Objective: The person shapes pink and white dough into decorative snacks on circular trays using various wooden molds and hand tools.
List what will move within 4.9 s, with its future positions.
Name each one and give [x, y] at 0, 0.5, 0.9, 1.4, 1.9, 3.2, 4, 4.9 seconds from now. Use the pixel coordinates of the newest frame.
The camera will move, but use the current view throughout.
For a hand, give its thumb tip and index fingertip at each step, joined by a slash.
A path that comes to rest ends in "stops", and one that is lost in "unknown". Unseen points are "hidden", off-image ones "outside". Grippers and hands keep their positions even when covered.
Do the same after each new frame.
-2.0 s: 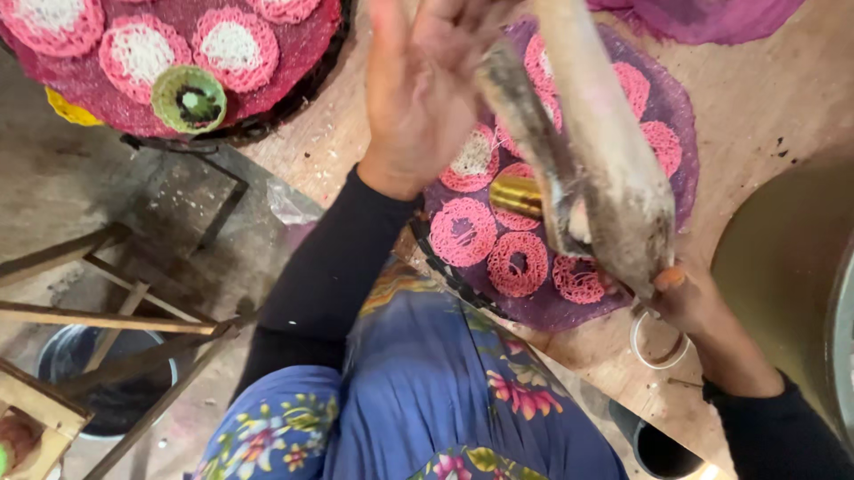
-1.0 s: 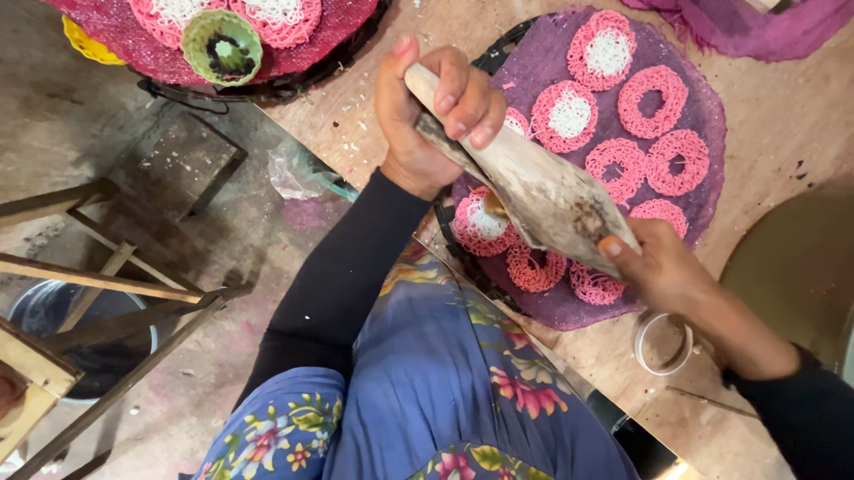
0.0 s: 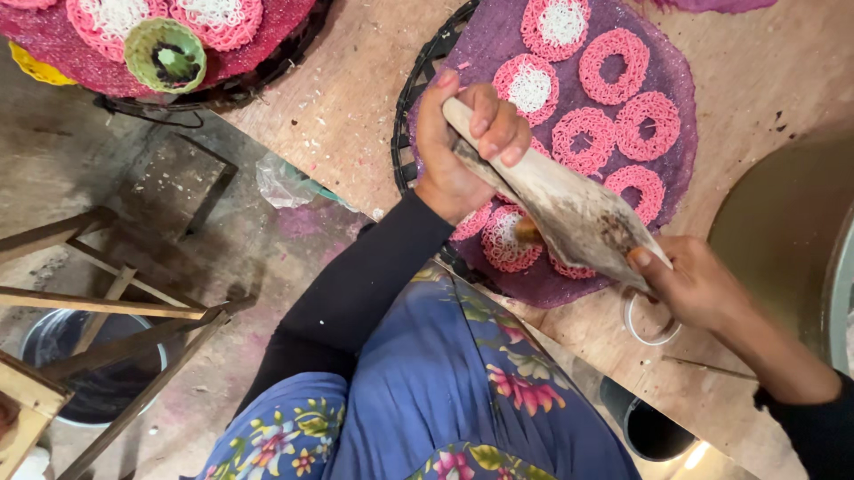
wooden dough press with brass nozzle: [567, 213] [688, 155] [714, 153] [729, 148] [656, 152] [582, 125] [690, 293] [733, 292]
round woven tray with purple cloth and snacks: [550, 147] [550, 147] [551, 146] [555, 145] [533, 197] stops
left hand: [447, 66]/[467, 129] [539, 248]/[537, 219] [522, 316]/[535, 305] [485, 301]/[512, 288] [512, 33]/outside outside [641, 309]/[642, 263] [686, 368]/[769, 329]
right hand: [632, 255]/[628, 278] [762, 253]/[695, 248] [791, 242]/[704, 229] [794, 238]/[709, 231] [737, 242]/[665, 250] [632, 184]/[610, 206] [787, 137]/[828, 66] [763, 274]/[793, 232]

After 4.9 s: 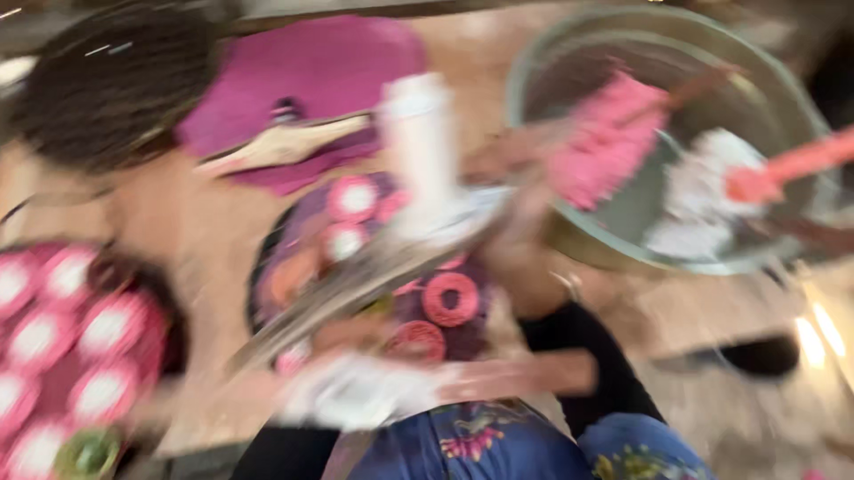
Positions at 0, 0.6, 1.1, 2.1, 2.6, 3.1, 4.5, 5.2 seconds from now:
wooden dough press with brass nozzle: [400, 273] [376, 247] [441, 266] [395, 260] [370, 252] [387, 230] [390, 299] [460, 314]
dough-covered metal knife: [807, 231] [811, 262] [660, 312] [439, 251] [475, 247] [491, 276] [702, 232] hidden
left hand: [436, 329]/[433, 273] [353, 322]/[346, 290] [467, 230]/[439, 222] [388, 204]/[403, 203] [371, 198]/[383, 189] [397, 177]/[426, 178] [307, 279]/[330, 236] [424, 351]/[409, 310]
right hand: [403, 252]/[408, 218] [802, 255]/[804, 262] [717, 322]/[714, 299] [495, 332]/[498, 303] [549, 308]/[542, 287] [541, 314]/[533, 286] [513, 291]/[478, 277] [498, 353]/[505, 257]

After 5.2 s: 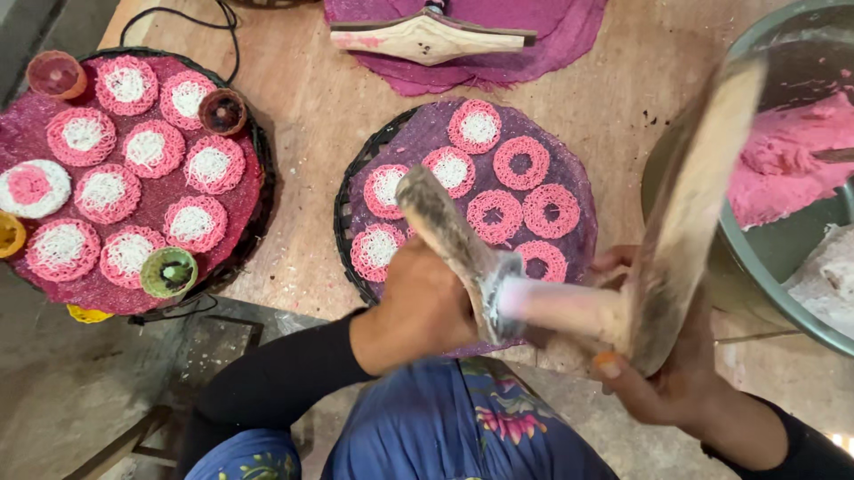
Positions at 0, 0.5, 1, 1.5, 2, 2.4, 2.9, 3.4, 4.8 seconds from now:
wooden dough press with brass nozzle: [567, 293] [504, 271] [632, 99] [642, 140] [661, 280] [479, 237] [431, 231] [423, 234] [450, 268]
round woven tray with purple cloth and snacks: [464, 224] [464, 224] [467, 221] [455, 215] [474, 226] [440, 228] stops
left hand: [510, 315]/[511, 270] [490, 307]/[483, 269] [383, 325]/[348, 292] [331, 247]/[330, 245] [380, 129]/[366, 123] [241, 130]/[361, 89] [255, 163]/[312, 191] [253, 174]/[298, 196] [300, 186]/[344, 217]
right hand: [600, 349]/[643, 252] [557, 356]/[514, 297] [657, 145]/[600, 144] [663, 207]/[601, 193] [665, 356]/[600, 300] [586, 309]/[532, 292] [508, 256]/[515, 272] [482, 255]/[506, 270] [522, 301]/[531, 296]

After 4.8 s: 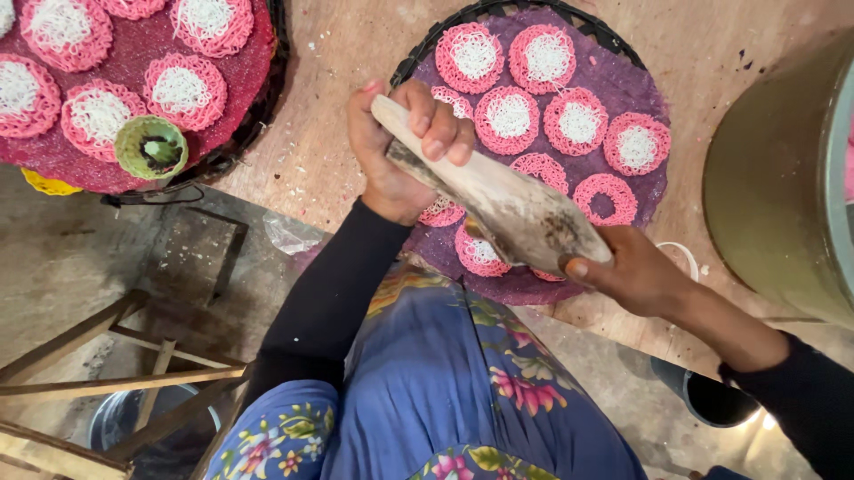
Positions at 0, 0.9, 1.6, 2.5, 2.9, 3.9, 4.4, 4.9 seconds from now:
wooden dough press with brass nozzle: [514, 213] [701, 198] [674, 173] [572, 144] [548, 142] [474, 161] [451, 157] [537, 207]
left hand: [365, 71]/[414, 125] [500, 308]/[519, 293] [394, 238]/[413, 224] outside/[470, 40] outside/[442, 51] [291, 46]/[337, 98] [259, 41]/[318, 95] [385, 89]/[425, 132]
right hand: [577, 265]/[576, 258] [744, 300]/[682, 244] [742, 268]/[655, 232] [651, 181]/[633, 219] [612, 184]/[617, 221] [537, 178]/[559, 212] [518, 180]/[544, 206] [605, 225]/[627, 269]

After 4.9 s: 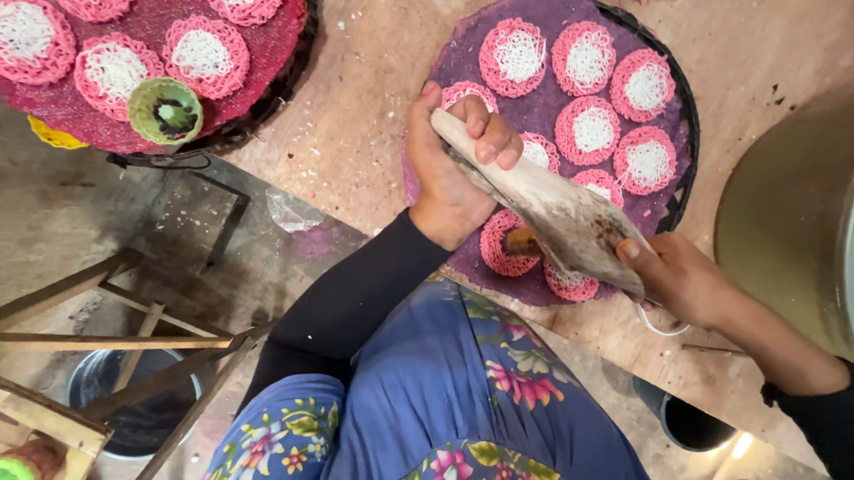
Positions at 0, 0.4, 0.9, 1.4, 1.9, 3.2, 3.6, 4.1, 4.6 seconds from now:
wooden dough press with brass nozzle: [560, 220] [549, 222] [573, 218] [594, 239] [778, 190] [756, 50] [756, 50] hidden hidden
round woven tray with purple cloth and snacks: [554, 153] [554, 153] [554, 153] [554, 153] [554, 153] [554, 173] [550, 182] [265, 31] outside
left hand: [428, 84]/[463, 133] [427, 91]/[458, 136] [456, 78]/[510, 118] [542, 238]/[540, 241] [472, 200]/[485, 164] [412, 192]/[405, 163] [389, 201]/[387, 163] [53, 181]/[20, 126] [0, 106]/outside
right hand: [623, 245]/[638, 290] [608, 254]/[619, 295] [623, 264]/[630, 290] [651, 303]/[624, 314] [778, 244]/[712, 254] [679, 225]/[683, 217] [695, 232]/[698, 219] [536, 2]/outside outside

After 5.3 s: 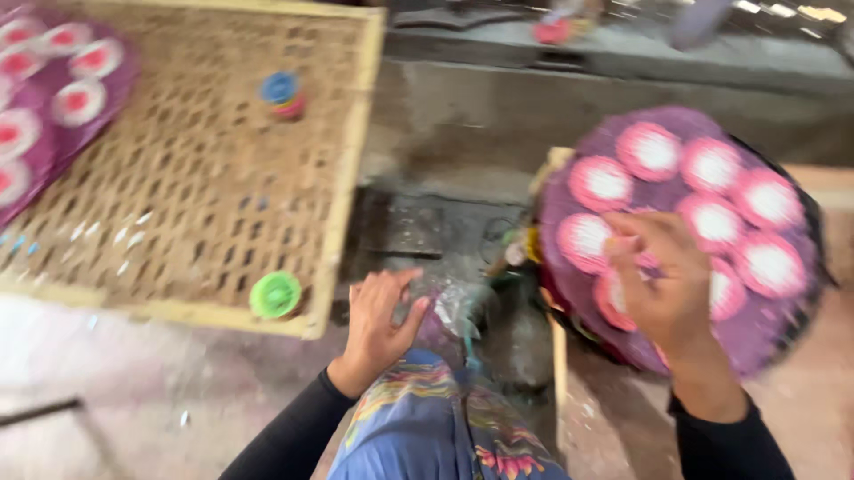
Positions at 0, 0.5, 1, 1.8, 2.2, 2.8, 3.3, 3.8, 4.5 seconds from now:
small blue plastic cup: [279, 88] [295, 75] [298, 123] [518, 244] [609, 130] [729, 136] [779, 150] [744, 304] [741, 285]
small yellow plastic cup: [284, 101] [297, 89] [278, 129] [486, 234] [594, 118] [716, 126] [744, 119] stops
small bright pink plastic cup: [287, 107] [298, 95] [269, 134] [473, 232] [587, 121] [597, 119] stops
small dull red plastic cup: [290, 113] [305, 104] [274, 144] [468, 246] [523, 219] [509, 230] [514, 240] [575, 292] [618, 326]
left hand: [422, 305]/[418, 286] [269, 254]/[260, 234] [261, 242]/[263, 219] [473, 214]/[513, 241] [502, 188]/[543, 207] [488, 200]/[531, 217] [494, 208]/[537, 229] [566, 254]/[599, 285] [563, 296]/[570, 297]
right hand: [620, 242]/[619, 223] [318, 72]/[329, 91] [313, 127]/[300, 126] [523, 228]/[512, 209] [614, 125]/[616, 109] [742, 132]/[756, 121] [802, 149]/[805, 141] [757, 297]/[773, 285] [635, 319]/[640, 314]

